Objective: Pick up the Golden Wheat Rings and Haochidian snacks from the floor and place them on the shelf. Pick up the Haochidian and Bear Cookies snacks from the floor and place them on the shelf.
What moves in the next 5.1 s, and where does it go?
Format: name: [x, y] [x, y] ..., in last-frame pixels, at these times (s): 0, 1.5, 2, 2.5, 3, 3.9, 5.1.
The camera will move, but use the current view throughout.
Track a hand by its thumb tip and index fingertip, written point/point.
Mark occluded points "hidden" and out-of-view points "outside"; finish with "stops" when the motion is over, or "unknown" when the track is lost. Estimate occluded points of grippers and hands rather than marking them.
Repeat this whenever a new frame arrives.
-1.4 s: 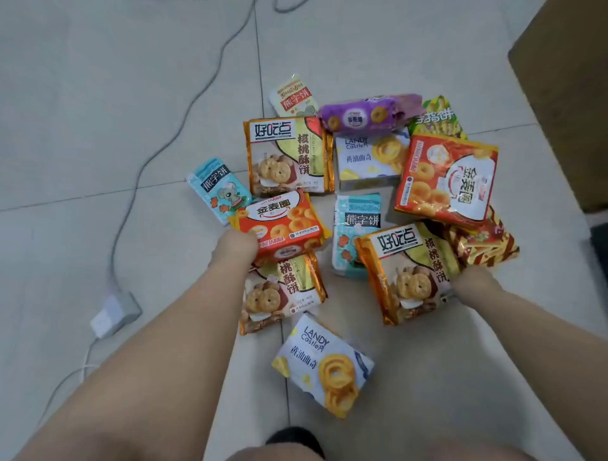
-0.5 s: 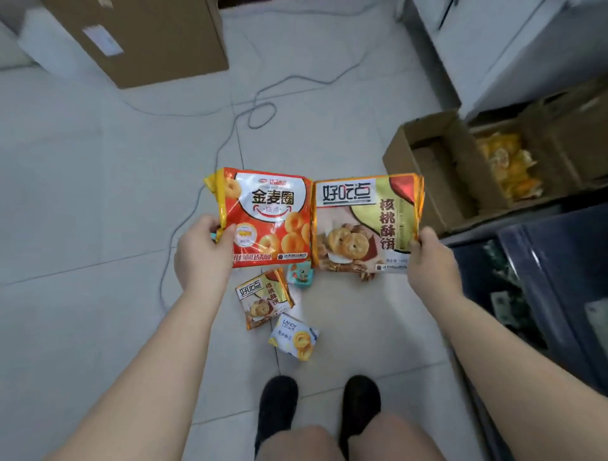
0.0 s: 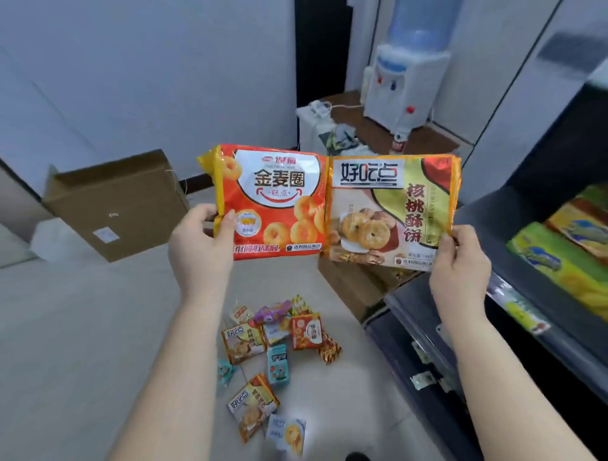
red Golden Wheat Rings bag: [271, 202] outside outside outside outside stops
Haochidian walnut cookie bag: [391, 211] outside outside outside outside stops
left hand: [229, 207]/[224, 208] outside outside outside outside [247, 387]/[245, 393] [229, 419]/[232, 425]

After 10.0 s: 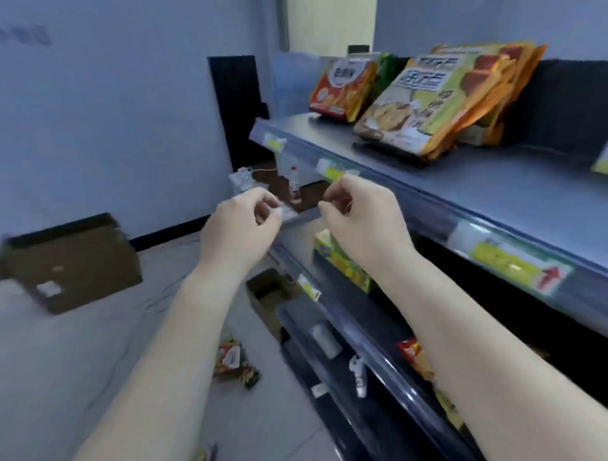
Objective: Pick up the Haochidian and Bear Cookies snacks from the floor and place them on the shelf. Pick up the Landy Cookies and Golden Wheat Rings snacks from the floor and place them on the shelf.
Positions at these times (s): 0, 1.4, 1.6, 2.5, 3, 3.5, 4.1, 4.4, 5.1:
Landy Castle cookie box: hidden [194, 459] outside [192, 424] [186, 410] [137, 325] [103, 153] [149, 85] [227, 49]
red Golden Wheat Rings bag: [228, 358] [228, 358] [226, 359] [233, 400] [229, 389] [203, 309] [219, 168] [272, 110] [343, 96]
left hand: [280, 206]/[281, 207] [189, 455]/[172, 460] [197, 455]/[178, 458] [190, 429]/[185, 433] [178, 422]/[169, 425] [125, 338]/[109, 336] [98, 174]/[79, 164] [152, 111]/[139, 100] [234, 76]/[229, 66]
right hand: [323, 197]/[324, 197] [222, 381]/[223, 386] [220, 369]/[223, 379] [233, 387]/[236, 387] [233, 375]/[235, 372] [207, 293]/[206, 294] [214, 149]/[217, 149] [266, 87]/[272, 86] [337, 74]/[347, 79]

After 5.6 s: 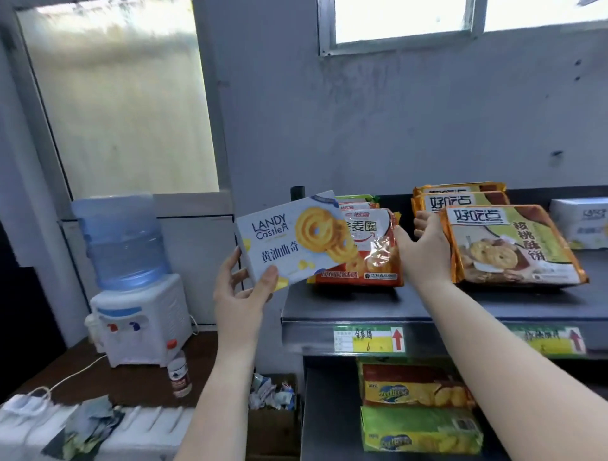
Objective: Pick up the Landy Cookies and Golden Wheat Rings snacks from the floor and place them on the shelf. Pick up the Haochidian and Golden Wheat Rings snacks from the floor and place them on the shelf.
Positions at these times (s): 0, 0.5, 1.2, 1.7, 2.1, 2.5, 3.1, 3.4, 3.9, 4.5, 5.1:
Landy Castle cookie box: [296, 240] [527, 224] outside outside outside stops
left hand: [273, 267]/[242, 246] [514, 248]/[474, 214] outside/[584, 231] outside/[585, 219] [551, 268]/[527, 253] unknown
right hand: [398, 223]/[413, 211] [584, 234]/[592, 226] outside outside [568, 257]/[566, 251] outside outside outside outside outside outside

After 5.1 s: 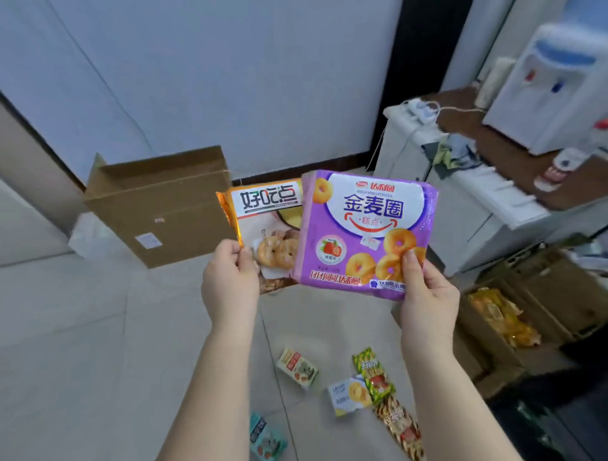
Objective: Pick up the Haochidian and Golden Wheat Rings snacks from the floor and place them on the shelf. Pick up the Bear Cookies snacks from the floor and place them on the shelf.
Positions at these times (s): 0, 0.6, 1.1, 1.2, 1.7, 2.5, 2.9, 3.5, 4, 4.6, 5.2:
Haochidian walnut cookie bag: [269, 233] outside hidden hidden hidden hidden hidden hidden hidden hidden hidden
teal Bear Cookies bag: [266, 438] [266, 438] [266, 438] [266, 438] [266, 438] [266, 438] [266, 438] [266, 438] [266, 438] [266, 438] [268, 414]
left hand: [242, 247]/[247, 253] outside unknown

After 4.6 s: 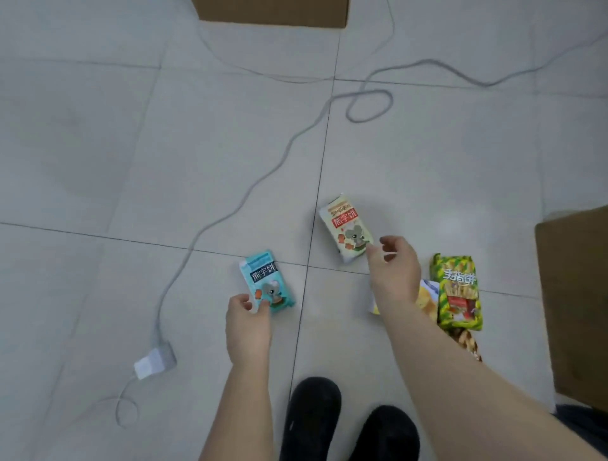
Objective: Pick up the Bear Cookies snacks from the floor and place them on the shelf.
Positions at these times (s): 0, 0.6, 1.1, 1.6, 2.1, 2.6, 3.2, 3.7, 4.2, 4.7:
teal Bear Cookies bag: [267, 281] [284, 261] hidden hidden hidden hidden hidden hidden hidden hidden
left hand: [260, 300]/[246, 296] [274, 271]/[275, 279] unknown
right hand: [371, 242]/[379, 240] [364, 237]/[365, 247] unknown

